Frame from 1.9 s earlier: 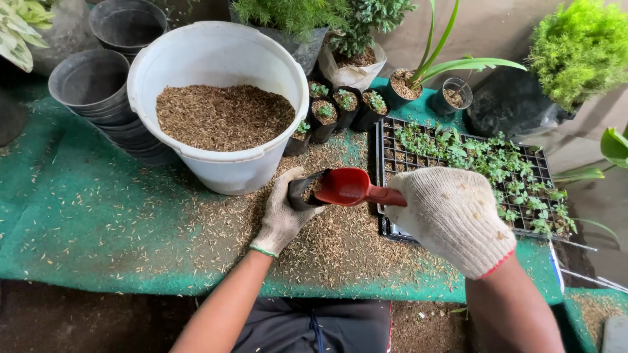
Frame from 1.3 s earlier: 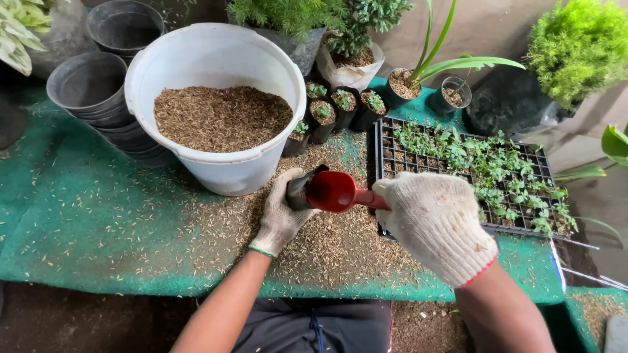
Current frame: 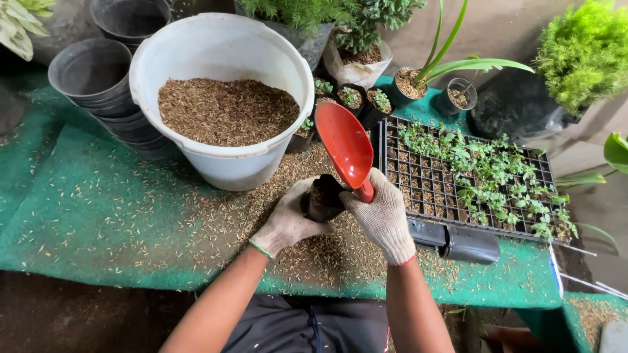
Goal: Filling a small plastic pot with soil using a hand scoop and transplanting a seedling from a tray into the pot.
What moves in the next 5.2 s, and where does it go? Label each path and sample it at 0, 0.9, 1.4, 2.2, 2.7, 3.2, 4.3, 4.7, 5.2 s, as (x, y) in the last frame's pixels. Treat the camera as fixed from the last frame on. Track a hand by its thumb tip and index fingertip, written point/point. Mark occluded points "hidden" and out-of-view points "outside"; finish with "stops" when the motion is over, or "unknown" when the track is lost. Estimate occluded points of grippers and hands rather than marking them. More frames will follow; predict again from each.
red plastic hand scoop: (352, 159) (354, 172) (382, 150) (376, 142) (375, 146) (376, 141) (243, 92) (235, 115) (234, 109)
small black plastic bag pot: (325, 199) (322, 190) (329, 190) (336, 204) (333, 205) (328, 201) (324, 197) (330, 195) (329, 193)
left hand: (345, 218)/(331, 177) (345, 217)/(332, 185) (345, 211)/(329, 177) (357, 241)/(347, 187) (354, 227)/(338, 184) (349, 213)/(331, 180) (338, 213)/(327, 184) (341, 214)/(327, 181) (342, 204)/(323, 174)
right hand: (341, 193)/(350, 184) (334, 207)/(344, 203) (344, 191)/(365, 183) (348, 188)/(363, 188) (351, 196)/(360, 194) (348, 190)/(358, 189) (258, 99)/(278, 87) (276, 125)/(275, 124) (258, 126)/(259, 107)

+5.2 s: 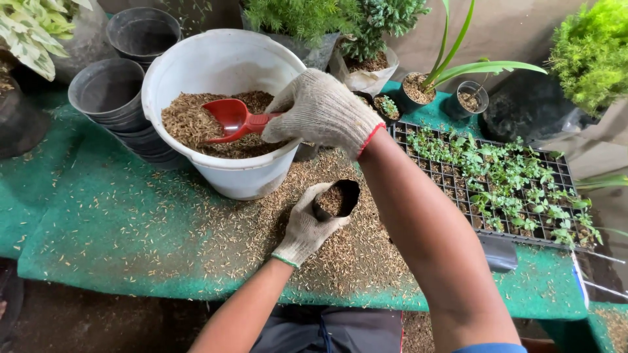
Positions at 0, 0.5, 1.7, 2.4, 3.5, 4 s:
red plastic hand scoop: (237, 121) (269, 97) (397, 203) (383, 201) (371, 199) (370, 194)
left hand: (348, 211)/(329, 181) (349, 209)/(329, 179) (314, 185)/(316, 183) (313, 181)/(317, 181) (342, 216)/(323, 183) (342, 214)/(321, 183)
right hand: (261, 136)/(262, 117) (293, 129)/(298, 100) (424, 243)/(431, 219) (412, 233)/(420, 220) (400, 226)/(426, 224) (402, 223)/(415, 216)

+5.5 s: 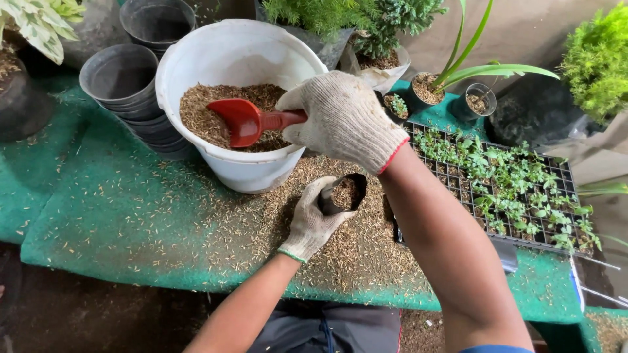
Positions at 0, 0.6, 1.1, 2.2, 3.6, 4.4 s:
red plastic hand scoop: (251, 122) (260, 101) (331, 104) (410, 206) (389, 192) (395, 196)
left hand: (355, 208)/(331, 174) (355, 207)/(332, 174) (356, 213)/(338, 184) (325, 183)/(326, 179) (352, 214)/(334, 179) (359, 217)/(339, 186)
right hand: (283, 127)/(293, 126) (294, 127)/(294, 106) (363, 148)/(366, 127) (445, 245)/(445, 223) (431, 222)/(429, 201) (432, 210)/(430, 205)

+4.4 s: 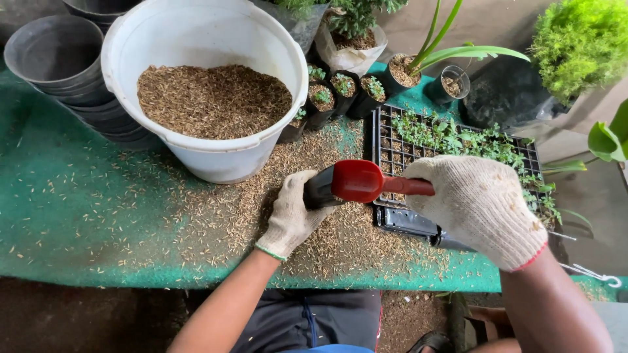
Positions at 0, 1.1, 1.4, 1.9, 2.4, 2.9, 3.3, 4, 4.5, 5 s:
red plastic hand scoop: (371, 182) (345, 189) (355, 179) (339, 192) (350, 184) (351, 189) (367, 187) (252, 72) (222, 74) (219, 107)
left hand: (336, 205)/(315, 173) (330, 215)/(316, 164) (327, 221)/(321, 166) (325, 219)/(322, 171) (324, 218)/(320, 168) (325, 223)/(319, 163) (324, 220)/(322, 176) (323, 219)/(313, 158) (322, 215)/(312, 161) (324, 214)/(315, 160)
right hand: (408, 196)/(406, 190) (379, 195)/(379, 202) (395, 183)/(390, 190) (373, 194)/(341, 196) (392, 187)/(355, 191) (386, 186)/(390, 198) (406, 194)/(407, 200) (290, 82)/(304, 76) (251, 77)/(258, 73) (270, 117)/(259, 112)

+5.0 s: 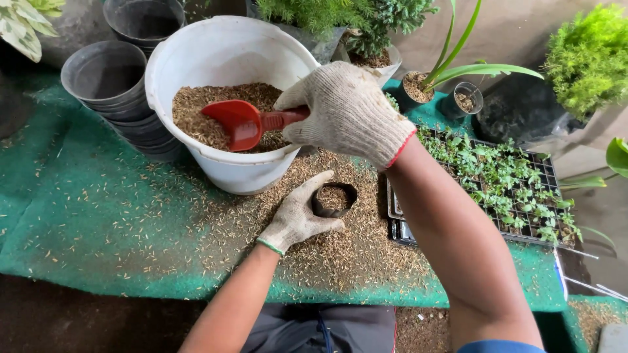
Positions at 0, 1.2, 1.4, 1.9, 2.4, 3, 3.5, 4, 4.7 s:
red plastic hand scoop: (250, 124) (360, 138) (396, 176) (401, 209) (388, 203) (377, 200) (381, 203) (376, 201) (375, 211)
left hand: (342, 226)/(333, 174) (342, 232)/(336, 178) (343, 223)/(343, 183) (347, 226)/(334, 171) (345, 231)/(336, 173) (344, 229)/(334, 174) (344, 229)/(335, 180) (351, 234)/(350, 186) (331, 231)/(332, 185)
right hand: (297, 133)/(287, 128) (396, 177)/(389, 155) (427, 215)/(421, 196) (427, 240)/(423, 224) (419, 226)/(414, 216) (409, 220)/(403, 205) (427, 217)/(417, 221) (416, 209)/(408, 217) (379, 251)/(389, 229)

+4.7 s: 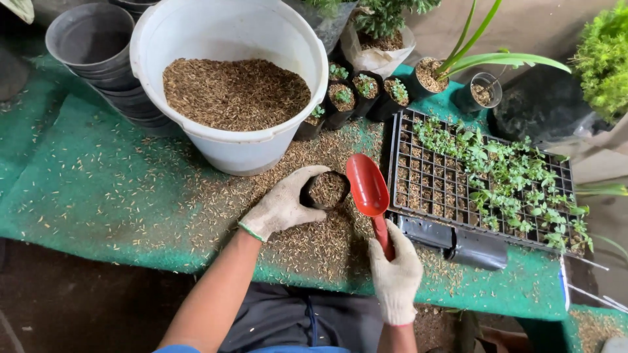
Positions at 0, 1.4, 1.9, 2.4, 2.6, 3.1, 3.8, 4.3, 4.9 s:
red plastic hand scoop: (372, 200) (367, 201) (365, 201) (359, 202) (360, 202) (361, 199) (371, 200) (380, 200) (325, 81)
small black plastic bag pot: (326, 190) (316, 180) (320, 189) (320, 185) (321, 187) (319, 182) (336, 181) stops
left hand: (324, 217)/(329, 170) (330, 204)/(317, 159) (334, 215)/(327, 170) (325, 213)/(327, 166) (327, 214)/(326, 168) (330, 203)/(325, 163) (348, 210)/(338, 155) (340, 208)/(337, 154) (347, 209)/(340, 165)
right hand: (373, 242)/(385, 220) (371, 239)/(384, 219) (369, 238)/(380, 221) (366, 237)/(376, 220) (367, 237)/(377, 219) (368, 236)/(378, 219) (372, 238)/(385, 218) (377, 238)/(391, 220) (357, 124)/(375, 100)

